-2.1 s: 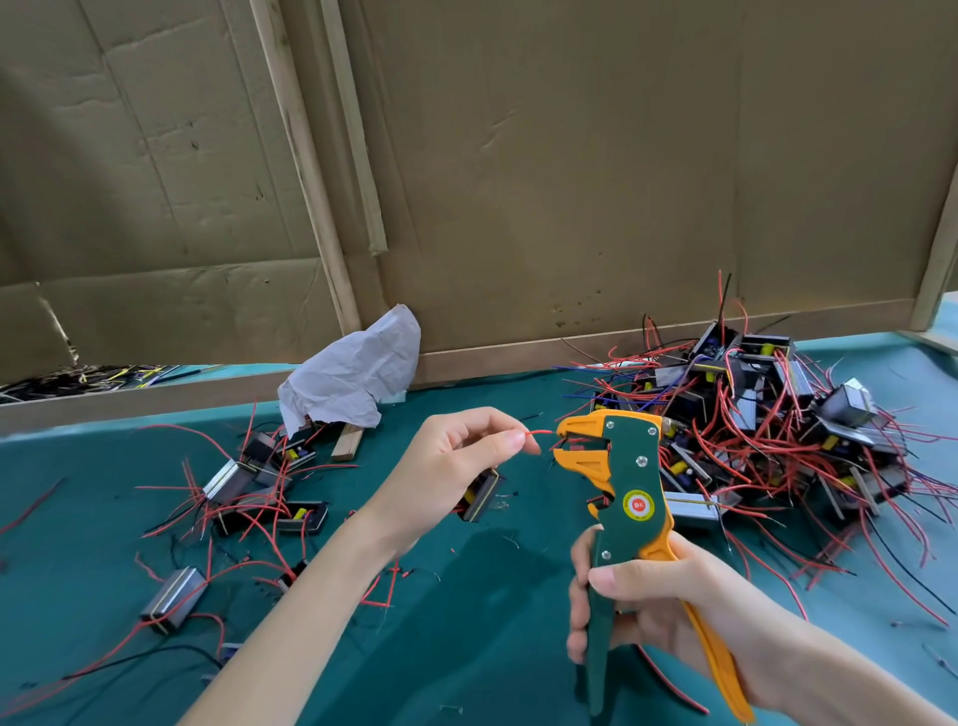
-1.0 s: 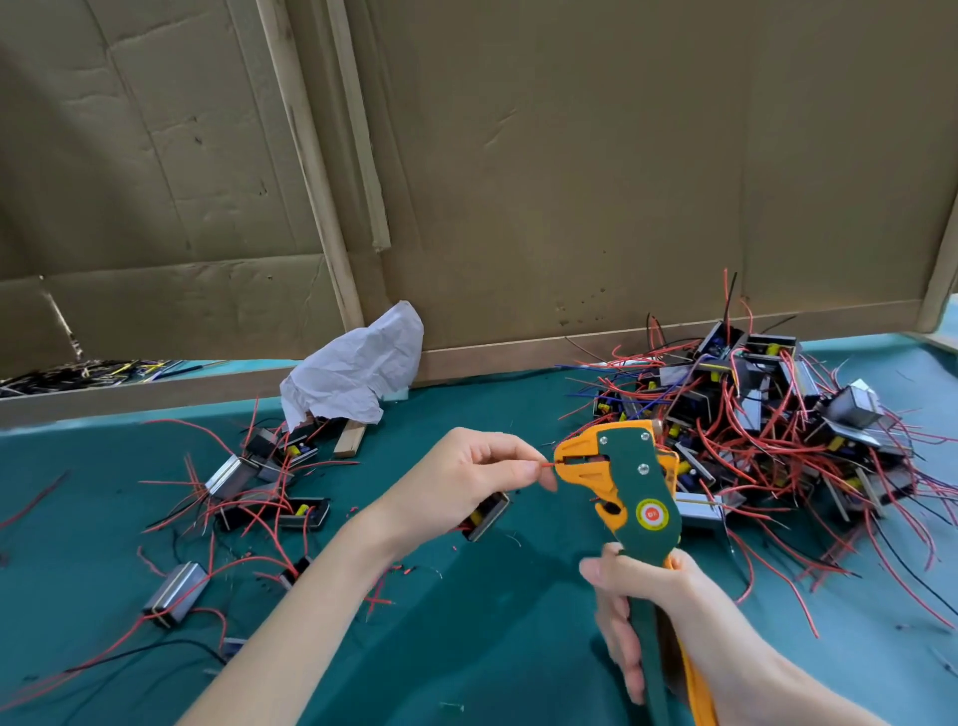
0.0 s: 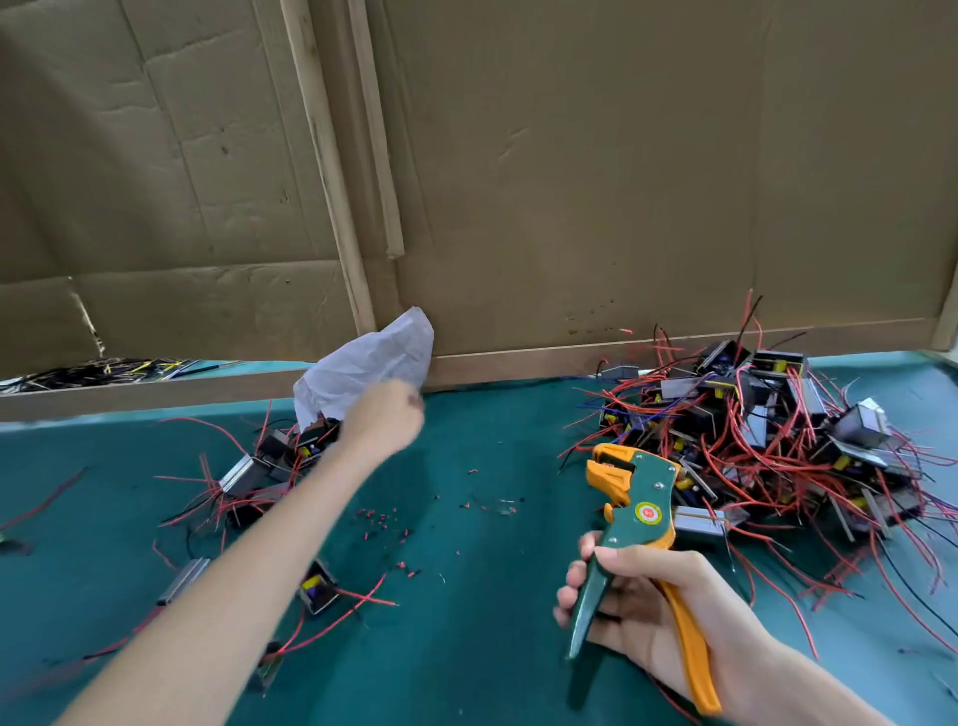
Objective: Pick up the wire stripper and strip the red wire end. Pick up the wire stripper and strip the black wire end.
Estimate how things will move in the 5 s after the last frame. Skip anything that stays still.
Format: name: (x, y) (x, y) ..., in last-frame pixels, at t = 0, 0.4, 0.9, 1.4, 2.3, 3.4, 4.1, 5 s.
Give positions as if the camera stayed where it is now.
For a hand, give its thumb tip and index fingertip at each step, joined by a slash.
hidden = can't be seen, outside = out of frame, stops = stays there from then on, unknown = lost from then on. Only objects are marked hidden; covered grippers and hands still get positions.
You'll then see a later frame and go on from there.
crumpled white paper: (367, 364) (367, 364) (367, 364) (384, 391) (383, 395) (441, 402) stops
small module with red and black wires: hidden hidden (361, 415) (424, 507) (516, 551) (516, 551) (515, 451) (524, 446)
small module with red and black wires: hidden hidden hidden (384, 486) (472, 532) (472, 532) (483, 519) (487, 524)
left hand: (400, 406)/(416, 415) (334, 420)/(324, 415) (338, 415)/(330, 426) (414, 477)/(417, 477) (350, 413)/(344, 416) (475, 514)/(494, 509) (534, 440)/(502, 436) (556, 462)/(554, 431)
right hand: (590, 581)/(574, 565) (591, 583)/(574, 566) (588, 591)/(572, 571) (588, 586)/(570, 569) (587, 581)/(571, 565) (594, 581)/(575, 565) (595, 575)/(576, 556) (598, 604)/(580, 584)

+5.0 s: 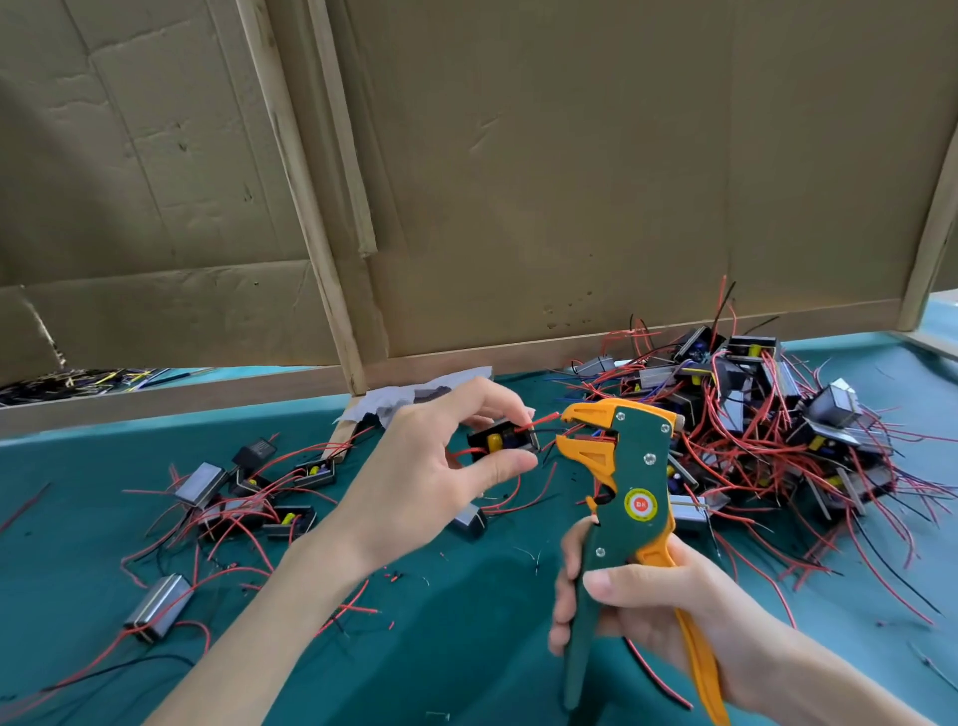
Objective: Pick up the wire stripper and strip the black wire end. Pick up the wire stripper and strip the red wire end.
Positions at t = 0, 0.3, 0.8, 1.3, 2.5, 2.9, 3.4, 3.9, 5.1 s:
green and orange wire stripper: (638, 509) (638, 516) (635, 519) (635, 519) (631, 520) (628, 527) (620, 519) (633, 508) (627, 507)
small module with red and black wires: (501, 440) (501, 448) (501, 447) (495, 456) (489, 462) (490, 467) (488, 462) (682, 347) (799, 405)
small module with red and black wires: (469, 521) (469, 521) (469, 521) (469, 521) (469, 521) (469, 521) (469, 521) (469, 521) (454, 477)
left hand: (536, 456)/(532, 424) (537, 464)/(541, 429) (539, 466)/(542, 426) (534, 473)/(534, 443) (520, 482)/(535, 450) (523, 487)/(539, 453) (512, 478)/(531, 458) (678, 365)/(681, 326) (473, 414)/(489, 417)
right hand: (583, 597)/(565, 578) (578, 602)/(564, 589) (576, 586)/(572, 589) (580, 521)/(584, 535) (567, 605)/(562, 583) (563, 614)/(569, 600) (573, 607)/(557, 603) (576, 586)/(552, 557) (571, 587)/(552, 563)

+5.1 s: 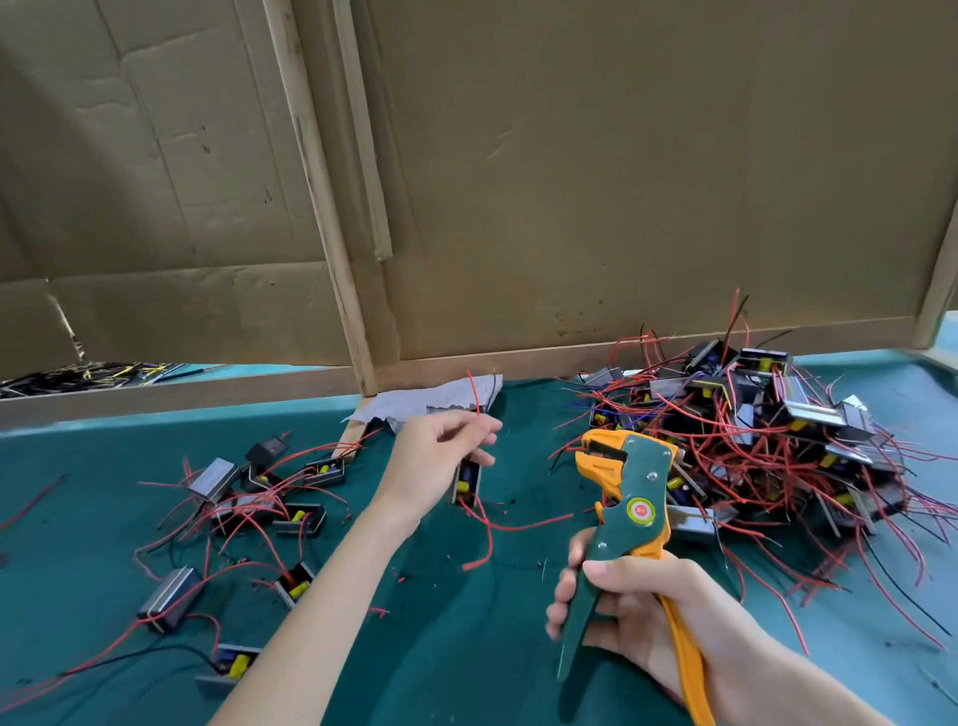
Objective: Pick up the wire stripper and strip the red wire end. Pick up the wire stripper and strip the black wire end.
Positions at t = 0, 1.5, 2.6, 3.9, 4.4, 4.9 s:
green and orange wire stripper: (638, 516) (644, 544) (640, 531) (643, 515) (637, 518) (636, 519)
small module with red and black wires: (467, 481) (459, 517) hidden (752, 294) hidden hidden
left hand: (485, 419)/(501, 423) (537, 470)/(543, 487) (550, 461)/(556, 464) (692, 235)/(693, 225) (614, 458)/(612, 374) (304, 474)/(273, 441)
right hand: (581, 594)/(562, 570) (581, 628)/(592, 624) (576, 612)/(568, 600) (584, 589)/(554, 560) (580, 583)/(562, 569) (577, 590)/(560, 573)

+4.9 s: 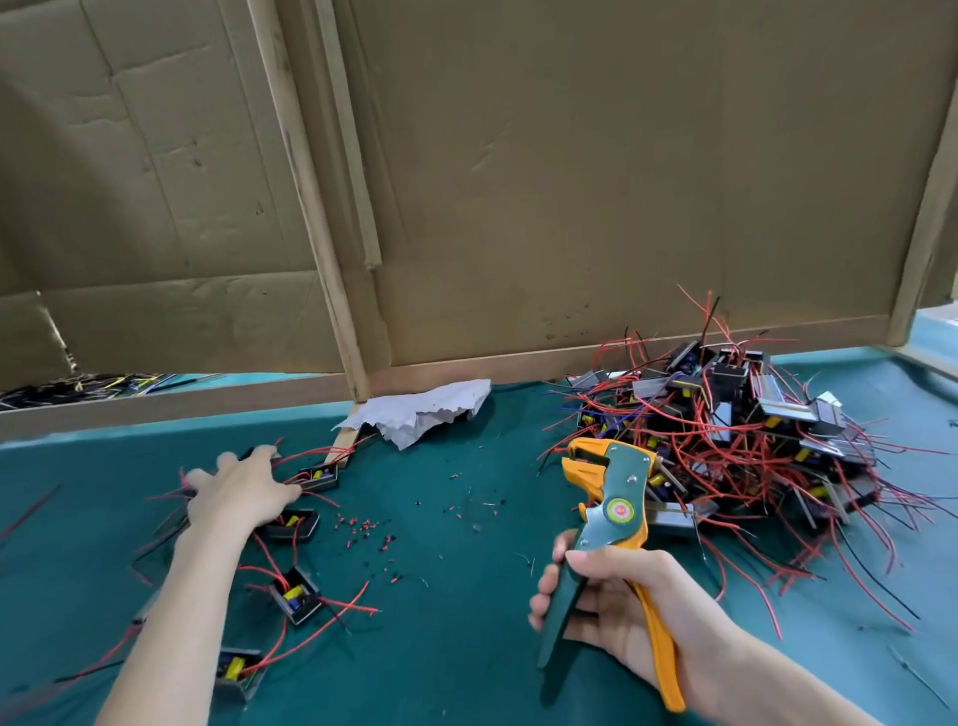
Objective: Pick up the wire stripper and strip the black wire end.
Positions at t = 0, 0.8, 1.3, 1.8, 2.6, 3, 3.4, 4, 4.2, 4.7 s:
green and orange wire stripper: (617, 515) (616, 518) (615, 517) (616, 516) (620, 515) (621, 516) (626, 505) (638, 499) (640, 497) (635, 512)
small module with red and black wires: (199, 482) (247, 482) (271, 482) (250, 413) (472, 504) (481, 485) (462, 468) (489, 472) (486, 480) (479, 486)
left hand: (297, 481)/(266, 449) (269, 464)/(280, 449) (247, 471)/(266, 449) (244, 411)/(246, 408) (400, 431)/(379, 439) (456, 449)/(459, 449) (477, 413)/(479, 413) (520, 409)/(523, 403) (535, 426)/(537, 429) (540, 439)/(542, 450)
right hand: (561, 584)/(546, 568) (561, 584)/(544, 571) (561, 581)/(544, 570) (561, 580)/(546, 567) (562, 576)/(546, 560) (565, 578)/(548, 563) (569, 568)/(553, 556) (576, 573)/(557, 556) (578, 567)/(561, 550) (583, 589)/(569, 582)

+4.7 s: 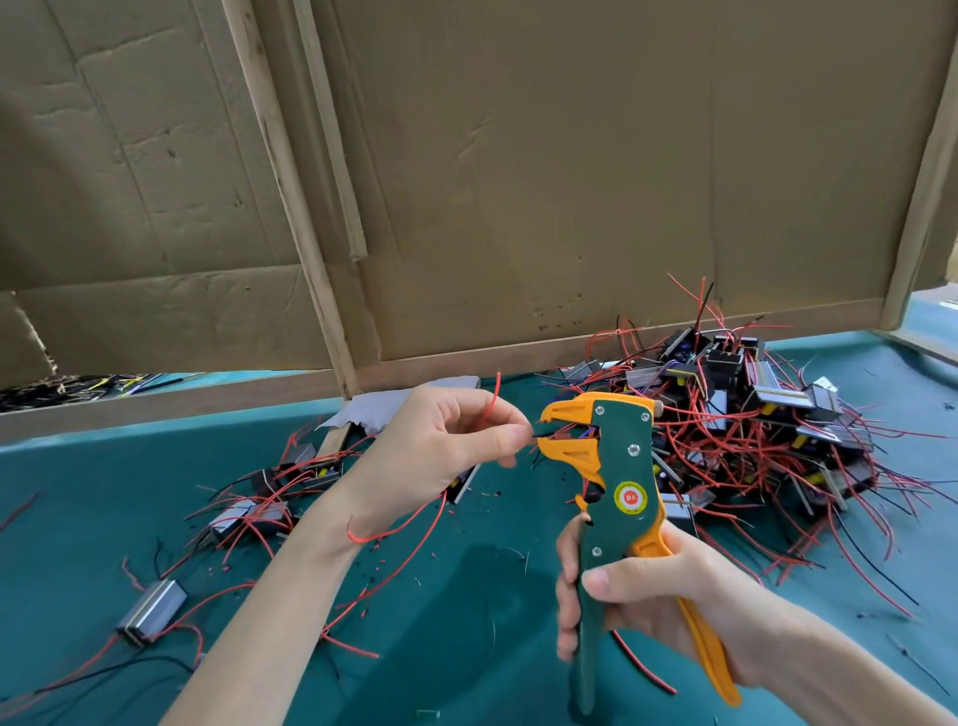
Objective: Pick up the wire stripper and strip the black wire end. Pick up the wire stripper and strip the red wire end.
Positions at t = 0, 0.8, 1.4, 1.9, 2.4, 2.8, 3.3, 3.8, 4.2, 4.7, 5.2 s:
green and orange wire stripper: (627, 503) (640, 486) (622, 504) (625, 515) (625, 502) (621, 499) (613, 505) (611, 506) (612, 506) (613, 505) (628, 490)
small module with red and black wires: (463, 482) (470, 477) hidden hidden hidden (694, 335) stops
small module with red and black wires: (298, 457) (298, 457) (298, 457) (298, 457) (298, 457) (298, 457) (292, 452) (288, 449) (301, 445) (333, 422) (463, 435)
left hand: (529, 431)/(532, 442) (516, 412)/(543, 438) (521, 434)/(536, 466) (525, 458)/(530, 497) (558, 264)/(578, 271) (540, 362)/(576, 342) (292, 445)/(297, 471) (297, 450)/(276, 446) (303, 439)/(303, 406) (349, 398)/(353, 417) (466, 378)/(458, 325)
right hand: (575, 584)/(561, 577) (573, 556)/(566, 544) (570, 592)/(561, 582) (554, 587)/(583, 600) (567, 561)/(553, 551) (564, 560)/(549, 549) (555, 575)/(538, 556) (556, 577)/(538, 561) (556, 578)/(538, 560) (557, 567)/(541, 560) (570, 550)/(554, 537)

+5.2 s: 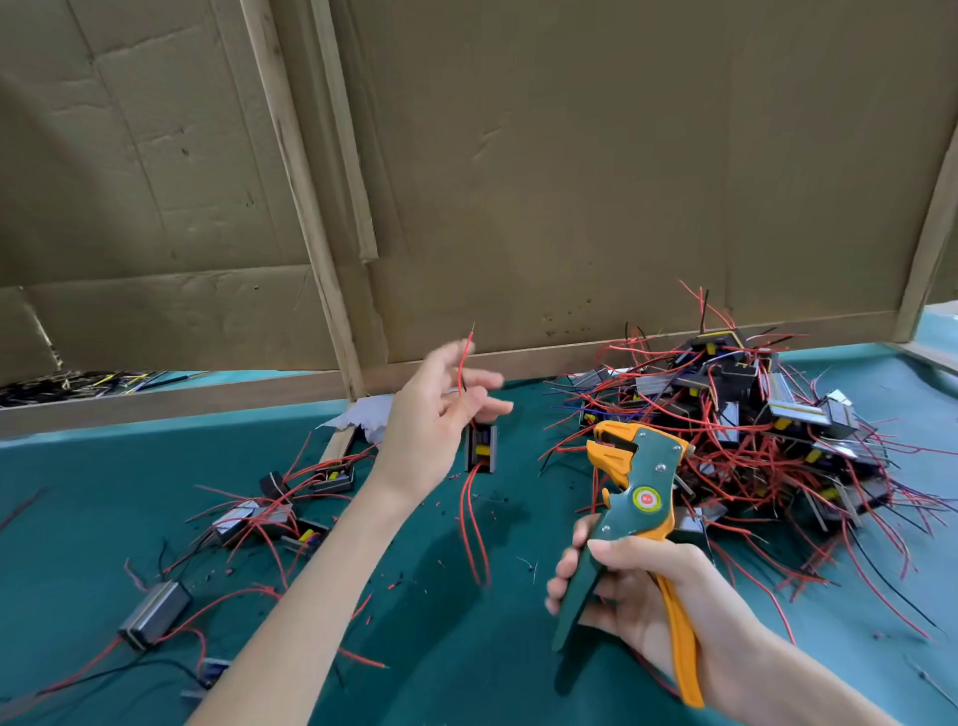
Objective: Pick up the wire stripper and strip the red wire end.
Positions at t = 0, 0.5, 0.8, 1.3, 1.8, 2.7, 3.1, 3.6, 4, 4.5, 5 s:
green and orange wire stripper: (644, 504) (650, 502) (646, 513) (646, 520) (667, 514) (641, 529) (650, 527) (632, 521) (627, 523) stops
small module with red and black wires: (481, 446) (485, 512) (499, 512) (498, 516) (497, 518) (485, 515) (599, 414) (712, 315) (746, 369) stops
small module with red and black wires: (332, 479) (332, 479) (332, 479) (332, 479) (332, 479) (332, 479) (332, 479) (332, 479) (375, 475) (427, 470) (479, 465)
left hand: (478, 385)/(471, 331) (536, 420)/(523, 427) (532, 421)/(539, 437) (555, 449)/(555, 449) (558, 455)/(547, 453) (545, 453)/(563, 480) (542, 463)/(553, 495) (687, 294)/(703, 271) (406, 416)/(433, 422) (389, 463)/(384, 464) (481, 430)/(469, 427)
right hand: (584, 565)/(567, 551) (590, 584)/(567, 561) (590, 600)/(568, 583) (588, 610)/(568, 593) (587, 586)/(628, 611) (581, 615)/(577, 609) (576, 597)/(600, 615) (571, 589)/(554, 579) (563, 593)/(550, 577) (562, 595)/(550, 589) (566, 603)/(547, 586)

